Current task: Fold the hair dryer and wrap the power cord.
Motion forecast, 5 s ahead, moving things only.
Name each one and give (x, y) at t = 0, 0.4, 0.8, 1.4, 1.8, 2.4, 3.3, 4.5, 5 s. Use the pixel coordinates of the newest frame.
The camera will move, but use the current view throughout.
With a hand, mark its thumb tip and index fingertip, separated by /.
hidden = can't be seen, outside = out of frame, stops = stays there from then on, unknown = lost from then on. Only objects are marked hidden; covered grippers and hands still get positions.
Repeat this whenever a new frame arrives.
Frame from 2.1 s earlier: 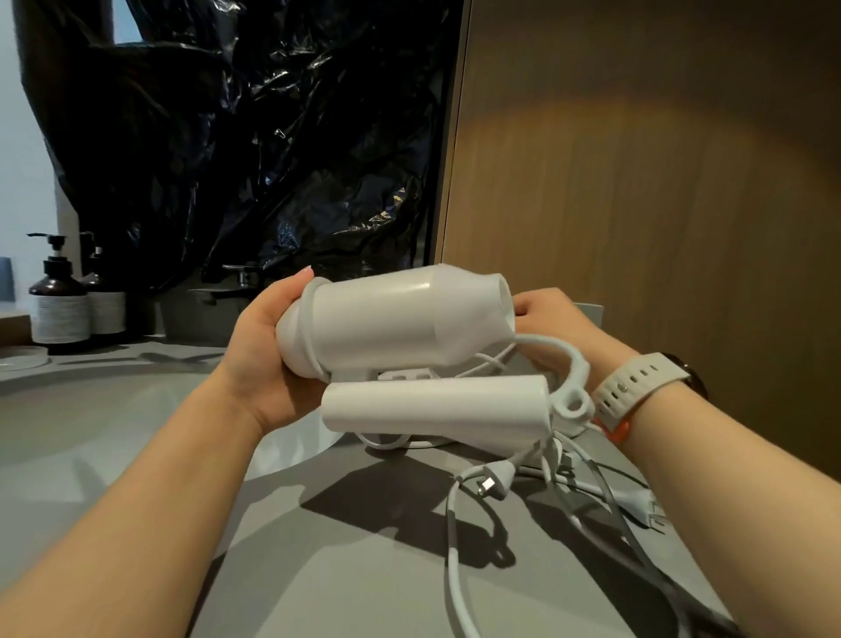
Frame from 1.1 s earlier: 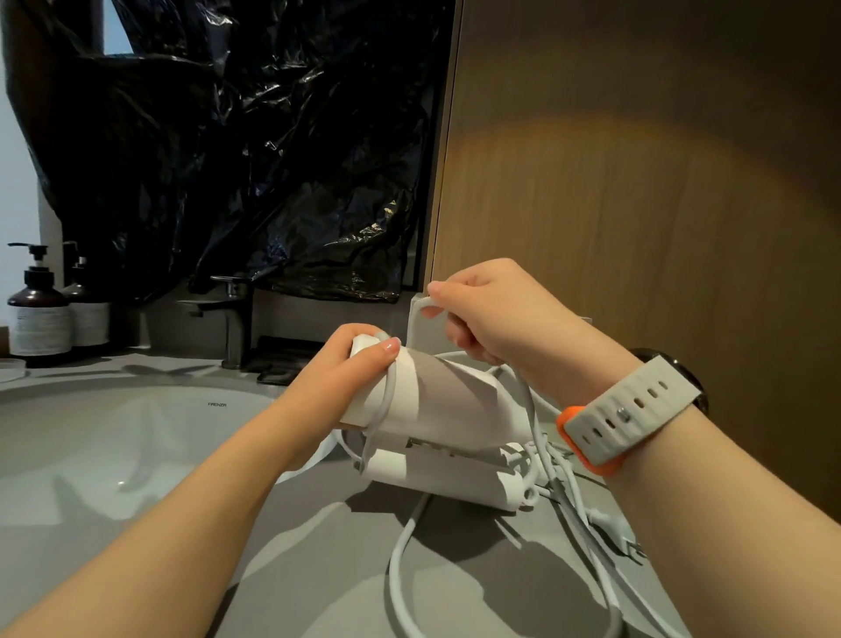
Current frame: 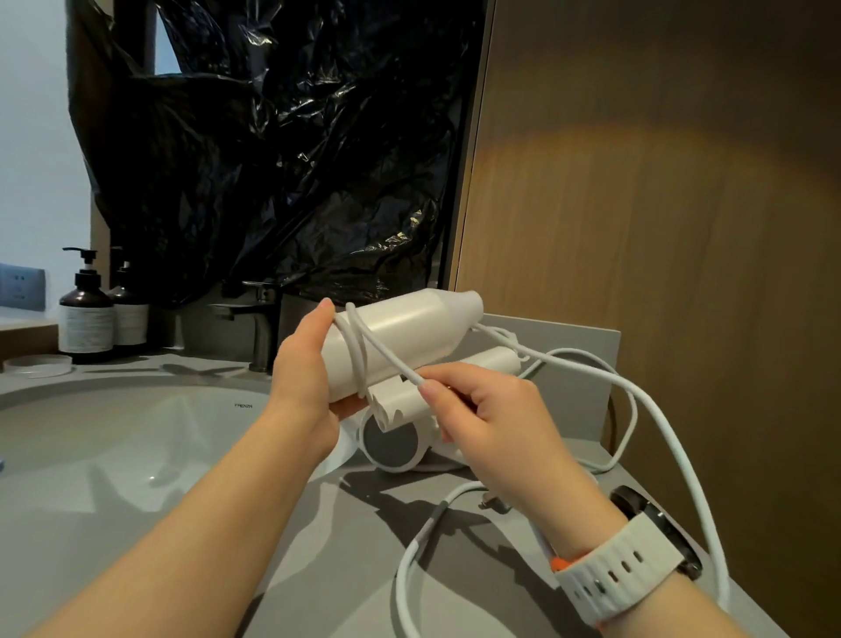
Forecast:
white folding hair dryer with power cord: (397, 339) (393, 343) (403, 356) (407, 358) (412, 359) (394, 341) (406, 345) (385, 320) (376, 305)
left hand: (332, 299)/(345, 316) (323, 305)/(335, 322) (350, 308)/(355, 337) (374, 331)/(366, 345) (382, 334)/(372, 345) (347, 313)/(345, 314) (367, 302)/(351, 308) (323, 290)/(339, 309) (301, 287)/(335, 306)
right hand: (420, 383)/(397, 381) (445, 380)/(426, 391) (409, 416)/(389, 422) (408, 423)/(399, 439) (409, 425)/(410, 437) (606, 365)/(572, 349) (470, 343)/(446, 355) (434, 406)/(425, 443) (472, 385)/(457, 418)

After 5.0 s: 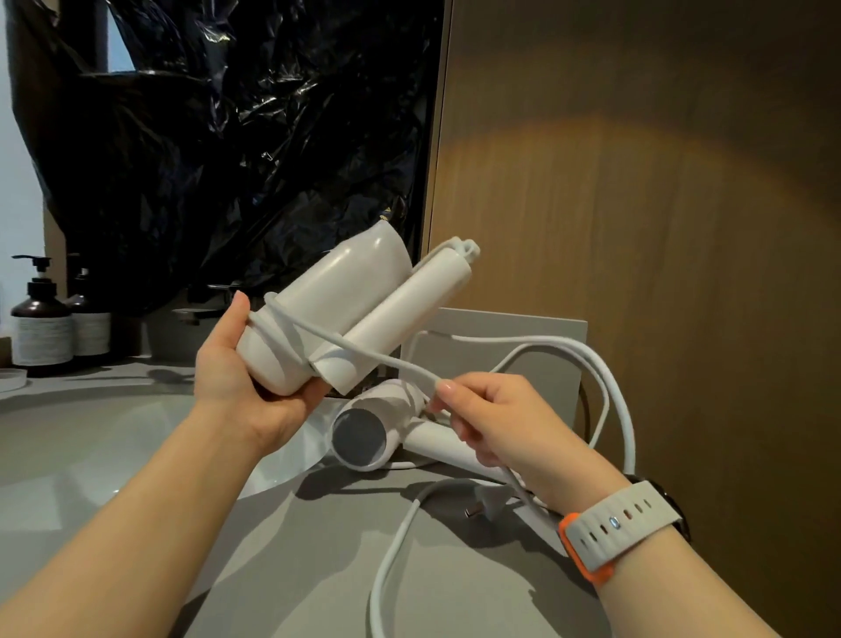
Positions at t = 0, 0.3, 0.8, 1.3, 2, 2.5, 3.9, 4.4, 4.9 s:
white folding hair dryer with power cord: (336, 303) (353, 307) (368, 310) (354, 307) (416, 342) (442, 359) (393, 325) (399, 342) (404, 358)
left hand: (257, 287)/(297, 305) (272, 288)/(314, 306) (278, 283)/(319, 298) (277, 286)/(317, 309) (326, 297)/(372, 320) (353, 313)/(404, 334) (296, 291)/(347, 296) unknown
right hand: (435, 379)/(422, 413) (404, 407)/(417, 462) (407, 416)/(433, 464) (417, 413)/(414, 449) (474, 431)/(469, 437) (442, 392)/(451, 401) (435, 466)/(439, 437) unknown

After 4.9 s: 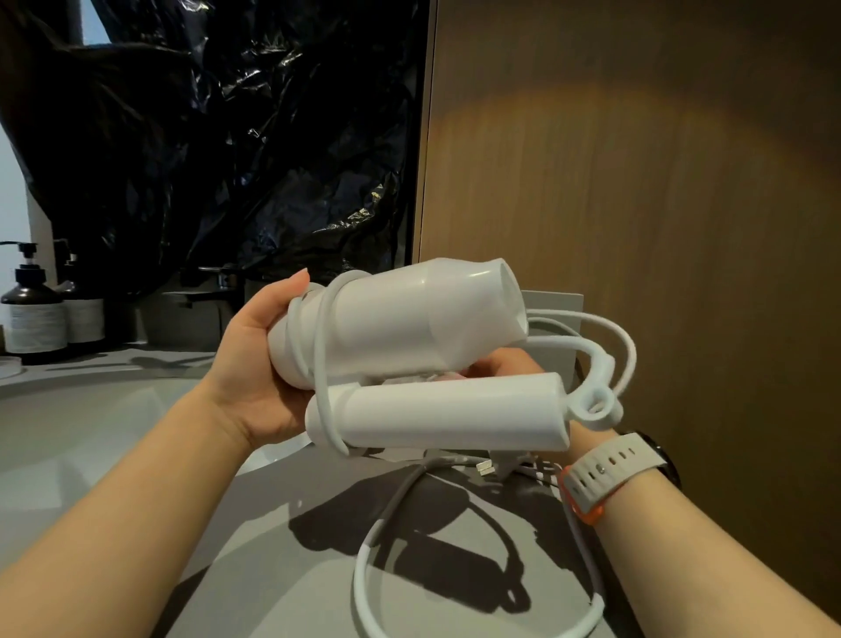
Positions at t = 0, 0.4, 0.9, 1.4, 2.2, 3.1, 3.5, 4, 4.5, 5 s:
white folding hair dryer with power cord: (397, 332) (425, 407) (441, 397) (439, 406) (428, 409) (421, 412) (390, 334) (347, 313) (382, 306) (424, 347)
left hand: (316, 279)/(347, 300) (364, 364)/(396, 341) (398, 366)/(405, 319) (422, 405)/(412, 338) (424, 397)/(410, 352) (402, 445)/(409, 355) (394, 380)/(356, 292) (343, 333)/(326, 311) (355, 332)/(362, 329) (365, 333)/(408, 364)
right hand: (441, 387)/(438, 391) (462, 374)/(465, 390) (466, 317)/(462, 344) (437, 345)/(422, 362) (429, 363)/(404, 355) (410, 370)/(381, 355) (420, 349)/(404, 336) (438, 333)/(427, 345) (457, 328)/(438, 352) (483, 325)/(447, 366)

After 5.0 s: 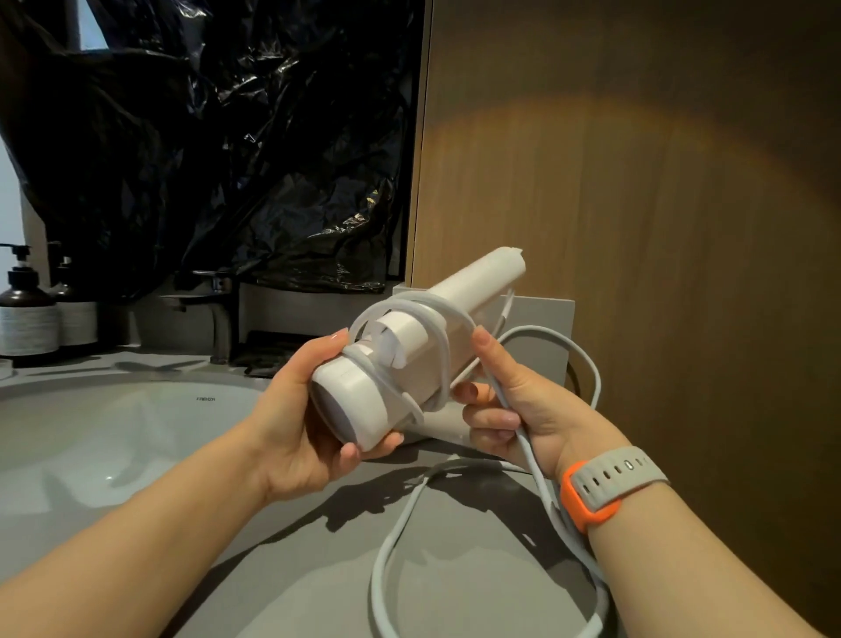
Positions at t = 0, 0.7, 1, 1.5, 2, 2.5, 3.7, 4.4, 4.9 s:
white folding hair dryer with power cord: (414, 353) (425, 367) (443, 359) (426, 359) (415, 345) (390, 338) (381, 316) (408, 332) (413, 328)
left hand: (356, 339)/(399, 369) (381, 337)/(413, 398) (440, 423)/(397, 343) (419, 420)/(369, 311) (407, 376)/(351, 346) (362, 334)/(329, 346) (321, 325)/(376, 375) (348, 338)/(392, 423) (347, 332)/(404, 415)
right hand: (472, 332)/(437, 372) (459, 338)/(420, 386) (471, 324)/(432, 386) (448, 337)/(418, 388) (442, 338)/(412, 384) (425, 343)/(405, 375) (411, 369)/(406, 392) (435, 396)/(416, 404) (430, 398)/(403, 368)

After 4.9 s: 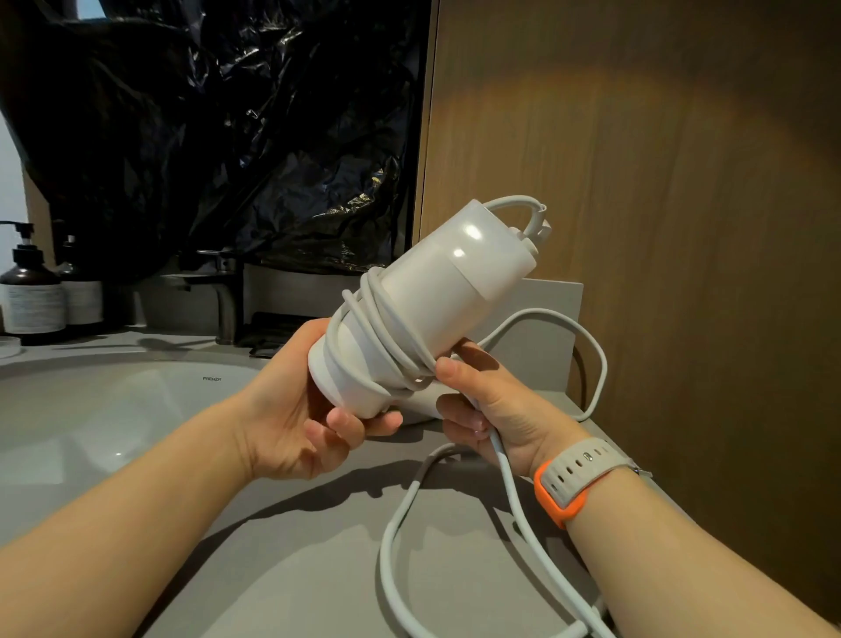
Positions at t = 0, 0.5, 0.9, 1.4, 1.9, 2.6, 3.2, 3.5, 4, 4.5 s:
white folding hair dryer with power cord: (420, 305) (423, 316) (438, 322) (428, 320) (419, 315) (411, 321) (386, 314) (385, 315) (385, 302) (396, 300)
left hand: (353, 309)/(411, 393) (356, 320)/(404, 405) (421, 359)/(397, 339) (415, 386)/(361, 296) (399, 373)/(361, 312) (393, 366)/(357, 321) (361, 329)/(370, 333) (342, 312)/(353, 328) (343, 295)/(359, 320) (377, 357)/(322, 298)
right hand: (438, 374)/(410, 347) (425, 367)/(417, 344) (442, 343)/(420, 371) (432, 342)/(415, 375) (418, 372)/(407, 378) (426, 349)/(405, 382) (421, 368)/(409, 375) (427, 356)/(406, 362) (432, 349)/(412, 353) (440, 339)/(420, 348)

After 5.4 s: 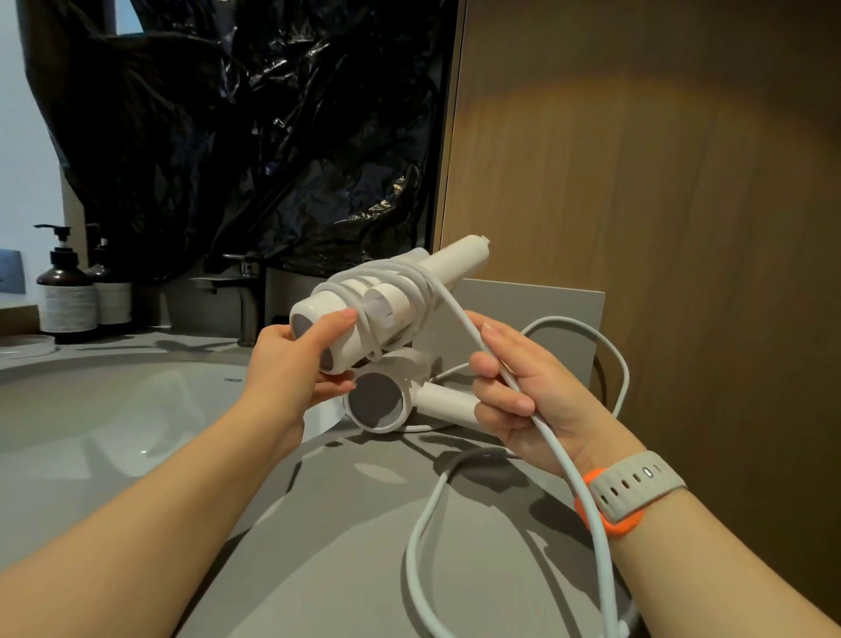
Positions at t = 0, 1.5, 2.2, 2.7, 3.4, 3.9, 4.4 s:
white folding hair dryer with power cord: (378, 300) (431, 306) (434, 322) (449, 327) (447, 335) (437, 334) (434, 339)
left hand: (352, 311)/(328, 327) (351, 312)/(383, 329) (370, 321)/(401, 400) (376, 307)/(414, 395) (431, 382)/(395, 319) (407, 335)/(382, 324) (418, 372)/(373, 329)
right hand: (477, 328)/(448, 320) (459, 366)/(483, 398) (462, 354)/(449, 360) (468, 361)/(465, 374) (476, 342)/(445, 369) (467, 344)/(470, 383) (469, 343)/(494, 394)

